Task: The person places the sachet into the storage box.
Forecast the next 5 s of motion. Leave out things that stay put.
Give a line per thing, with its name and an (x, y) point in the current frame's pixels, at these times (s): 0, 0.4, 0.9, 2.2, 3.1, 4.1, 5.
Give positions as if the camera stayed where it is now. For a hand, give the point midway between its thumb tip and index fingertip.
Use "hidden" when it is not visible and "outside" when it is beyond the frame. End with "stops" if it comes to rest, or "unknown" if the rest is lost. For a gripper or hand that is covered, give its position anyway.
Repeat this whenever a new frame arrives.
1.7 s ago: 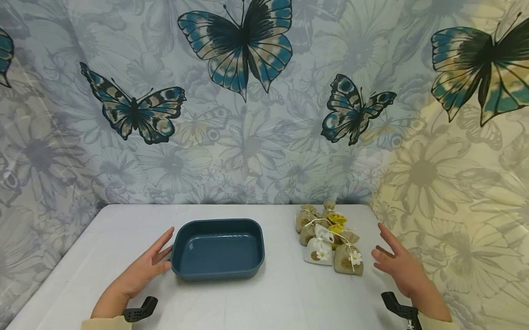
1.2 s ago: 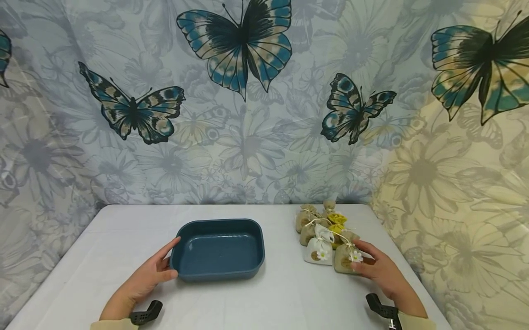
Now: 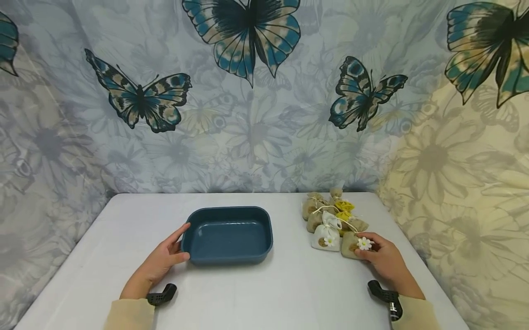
beige sachet with white flower: (355, 245) (365, 241) (374, 216) (240, 207) (224, 224) (204, 224) (206, 225)
right hand: (363, 243) (373, 239) (386, 218) (253, 209) (235, 221) (217, 221) (253, 200)

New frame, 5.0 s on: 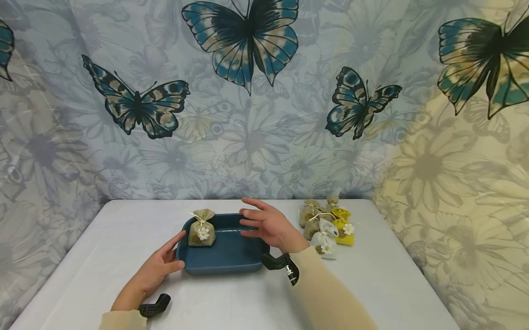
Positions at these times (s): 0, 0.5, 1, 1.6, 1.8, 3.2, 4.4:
right hand: (250, 207) (312, 210) (356, 224) (353, 232) (350, 235) (335, 245) (333, 248)

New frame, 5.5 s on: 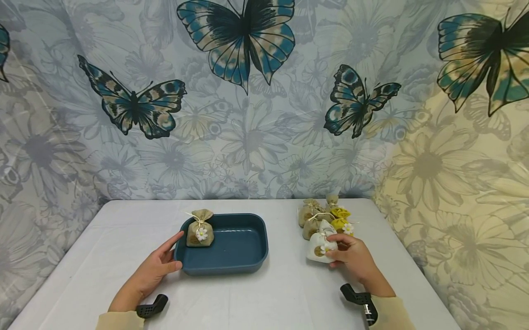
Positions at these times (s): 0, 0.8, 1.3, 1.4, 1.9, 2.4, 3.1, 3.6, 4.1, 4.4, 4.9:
white sachet with white flower: (321, 247) (313, 243) (301, 239) (293, 237) (247, 226) (219, 227) (208, 238) (202, 248) (198, 251) stops
right hand: (334, 248) (326, 245) (315, 243) (306, 240) (260, 227) (231, 225) (218, 238) (211, 246) stops

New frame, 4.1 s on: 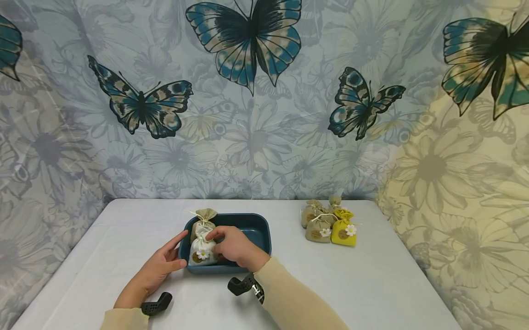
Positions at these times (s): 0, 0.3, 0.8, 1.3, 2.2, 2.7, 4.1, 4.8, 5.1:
right hand: (215, 247) (217, 248) (213, 249) (221, 238) (332, 218) (375, 224) (351, 235) (352, 238) (352, 239)

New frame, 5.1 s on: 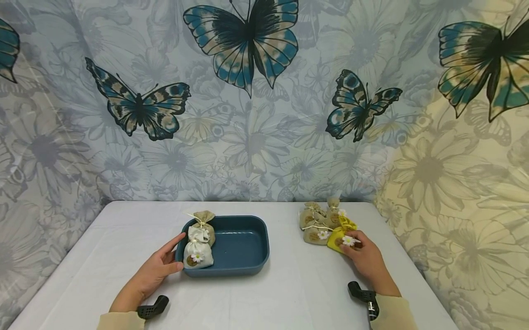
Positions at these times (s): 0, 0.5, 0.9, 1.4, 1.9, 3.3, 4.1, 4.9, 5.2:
yellow sachet with white flower: (341, 238) (339, 242) (347, 238) (353, 236) (349, 236) (322, 229) (235, 219) (227, 233) (224, 234)
right hand: (351, 241) (351, 241) (359, 234) (366, 234) (362, 236) (336, 232) (245, 218) (239, 234) (234, 232)

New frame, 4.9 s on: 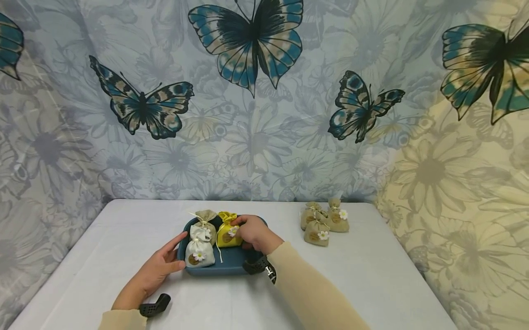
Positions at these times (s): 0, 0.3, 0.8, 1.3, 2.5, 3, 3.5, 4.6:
right hand: (241, 233) (236, 232) (239, 227) (283, 204) (337, 227) (332, 231) (329, 232) (329, 236)

